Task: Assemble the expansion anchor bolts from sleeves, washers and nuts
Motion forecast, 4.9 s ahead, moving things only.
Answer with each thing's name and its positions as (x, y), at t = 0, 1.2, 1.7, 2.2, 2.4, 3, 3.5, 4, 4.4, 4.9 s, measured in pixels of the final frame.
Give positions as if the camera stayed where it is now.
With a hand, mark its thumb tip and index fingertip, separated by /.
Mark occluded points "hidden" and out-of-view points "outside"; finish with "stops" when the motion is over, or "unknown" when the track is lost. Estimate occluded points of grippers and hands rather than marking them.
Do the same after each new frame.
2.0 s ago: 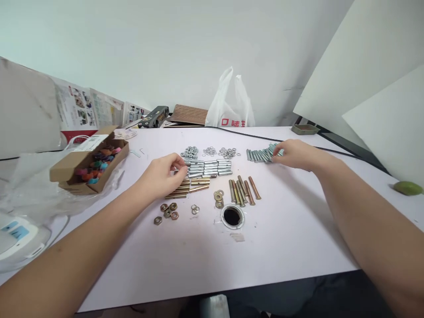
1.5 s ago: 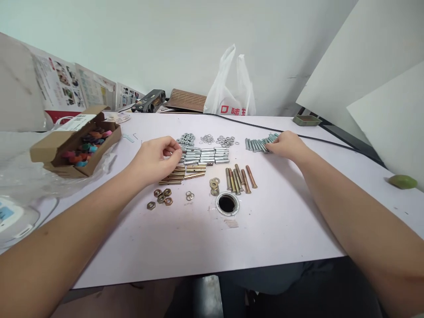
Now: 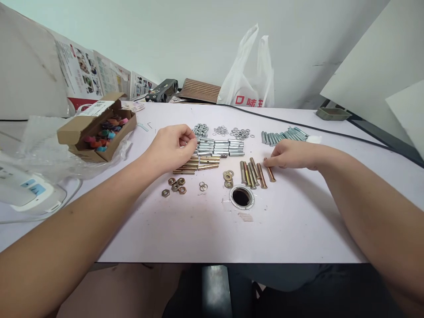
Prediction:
brass-colored expansion sleeve: hidden hidden hidden (207, 125) (212, 136) (214, 158) (213, 166) stops
left hand: (196, 143)/(196, 145) (200, 163)/(212, 152) (207, 170)/(204, 170) (210, 134)/(214, 136) (221, 143)/(222, 145) (219, 168)/(221, 169) (216, 177)/(215, 177) (215, 178)/(214, 176) (220, 172)/(221, 169) (218, 176)/(216, 175)
right hand: (266, 162)/(281, 165) (219, 172)/(219, 175) (217, 173)/(223, 177) (218, 172)/(220, 175) (217, 172)/(219, 175) (218, 174)/(221, 177) (242, 165)/(234, 170) (230, 178)/(232, 178) (228, 177)/(230, 174) (227, 176)/(231, 175)

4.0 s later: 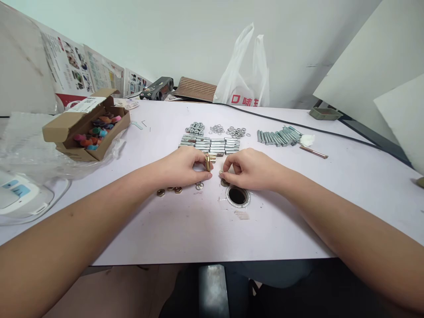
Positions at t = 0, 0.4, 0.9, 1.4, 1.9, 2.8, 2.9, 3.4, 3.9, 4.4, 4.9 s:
brass flat washer: hidden hidden hidden (223, 170) (209, 155) (209, 161) stops
small spring washer: hidden hidden hidden hidden hidden (197, 185) (197, 185) (195, 183) (206, 159) (209, 156) (208, 160)
left hand: (211, 176)/(210, 175) (216, 170)/(217, 168) (214, 174)/(213, 174) stops
right hand: (226, 176)/(228, 177) (224, 176)/(226, 173) (223, 174)/(228, 173) (223, 170)/(227, 173) (208, 149)/(223, 162) (207, 187)/(212, 190) (202, 188)/(206, 189) (203, 186)/(201, 189) (211, 162)/(212, 163) (211, 154)/(213, 163) (212, 157)/(211, 162)

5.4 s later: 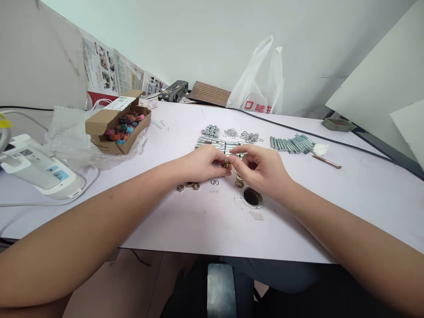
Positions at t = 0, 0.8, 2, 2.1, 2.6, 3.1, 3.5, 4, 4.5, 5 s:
brass-colored threaded bolt: (227, 164) hidden (231, 162) (230, 162) (230, 162) (230, 165) (233, 157) (284, 148) (388, 176) (381, 171)
brass-colored expansion sleeve: hidden hidden (230, 165) (229, 164) (229, 165) (229, 168) (233, 159) (284, 148) (391, 178) (385, 172)
brass flat washer: (228, 163) hidden (231, 160) (230, 159) (230, 160) (230, 162) (232, 157) (273, 142) (375, 168) (375, 167)
small spring washer: (228, 161) hidden (229, 158) (227, 158) (228, 159) (228, 161) (227, 156) (264, 144) (372, 168) (373, 166)
brass hex nut: hidden (218, 172) (231, 156) (233, 156) (230, 158) (230, 159) (232, 155) (270, 141) (373, 166) (372, 166)
left hand: (229, 174)/(228, 177) (223, 175)/(224, 178) (230, 174)/(225, 175) (229, 174)/(225, 176) (231, 175)/(227, 173) (229, 176)/(225, 174) (232, 169)/(225, 170) (237, 165)/(237, 140) (223, 147)/(223, 143) (220, 139)/(220, 137)
right hand: (234, 160)/(231, 157) (219, 179)/(216, 177) (238, 154)/(236, 159) (237, 156)/(229, 159) (262, 131)/(242, 163) (256, 136)/(233, 159) (233, 161)/(233, 164) (283, 160)/(288, 172) (393, 182)/(393, 183) (375, 174)/(384, 171)

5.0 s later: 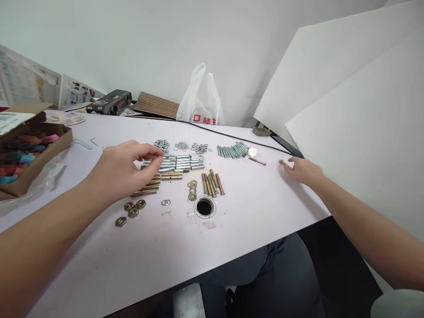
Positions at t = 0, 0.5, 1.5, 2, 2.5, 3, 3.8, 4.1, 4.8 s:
brass-colored threaded bolt: (286, 164) (284, 166) (278, 171) stops
brass-colored expansion sleeve: (288, 165) (286, 167) (280, 172) stops
brass flat washer: (282, 163) (280, 164) (273, 167) stops
brass hex nut: (281, 162) (279, 163) (272, 166) stops
brass-colored threaded bolt: (257, 161) (255, 164) (171, 180) (169, 173) (170, 175) (172, 175) stops
brass-colored expansion sleeve: hidden hidden hidden hidden hidden (152, 159) (180, 164) (177, 164) (175, 174)
left hand: (162, 160)/(164, 158) (147, 149)/(151, 140) (171, 185)/(169, 186) (171, 185)/(163, 189) (176, 184)/(177, 184) (157, 155)/(158, 164) (179, 184)/(174, 186) (180, 183)/(173, 187) (183, 185)/(170, 187)
right hand: (283, 167)/(287, 164) (259, 164)/(268, 163) (176, 193)/(183, 197) (181, 182)/(186, 188) (181, 164)/(187, 174) (174, 184)/(177, 184) (180, 168)/(179, 167) (177, 164)/(178, 163) (184, 169)/(190, 171)

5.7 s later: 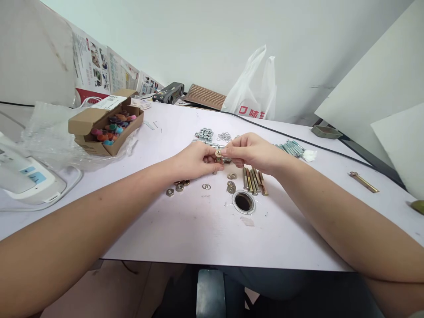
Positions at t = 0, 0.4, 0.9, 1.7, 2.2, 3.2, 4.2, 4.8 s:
small spring washer: (208, 186) (208, 186) (208, 186) (218, 149) (216, 157) stops
brass hex nut: hidden hidden hidden hidden hidden (222, 152) (214, 154) (215, 158)
right hand: (223, 153)/(238, 161) (221, 154)/(241, 160) (224, 150)/(242, 160) (221, 153)/(224, 164) (225, 149)/(232, 162) (226, 158)/(223, 154) (251, 131)/(257, 164) (231, 151)/(233, 168)

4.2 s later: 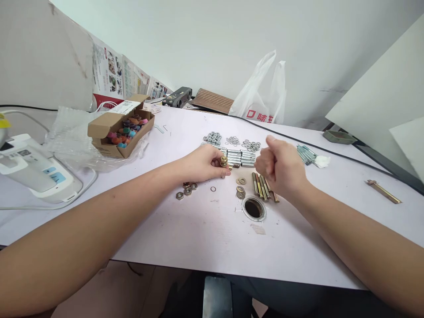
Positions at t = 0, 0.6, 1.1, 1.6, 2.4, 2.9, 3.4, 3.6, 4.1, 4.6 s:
brass-colored threaded bolt: (223, 163) (224, 164) (270, 152) (317, 170) (380, 195) stops
brass-colored expansion sleeve: (223, 164) (224, 166) (271, 153) (319, 171) (382, 196) stops
brass flat washer: (224, 161) (225, 163) (257, 148) hidden hidden hidden hidden hidden hidden hidden
small spring washer: (224, 160) (225, 162) (256, 147) hidden hidden hidden hidden hidden hidden hidden
brass hex nut: (224, 158) (225, 161) (255, 146) hidden hidden hidden hidden hidden hidden hidden
copper-tinted threaded bolt: hidden hidden (275, 188) (275, 188) (275, 188) (275, 188) (275, 188) (275, 188) (275, 188) (291, 193)
brass-colored threaded bolt: hidden hidden hidden hidden (269, 182) (269, 182) (269, 182) (269, 182) (269, 182) (282, 185)
left hand: (231, 175)/(230, 174) (231, 176)/(224, 175) (238, 166)/(236, 148) (236, 171)/(237, 162) (207, 143)/(214, 139) (203, 146)/(208, 140) (201, 143)/(207, 141) (202, 144)/(207, 144) stops
right hand: (264, 136)/(269, 169) (242, 155)/(243, 173) (270, 164)/(274, 175) unknown

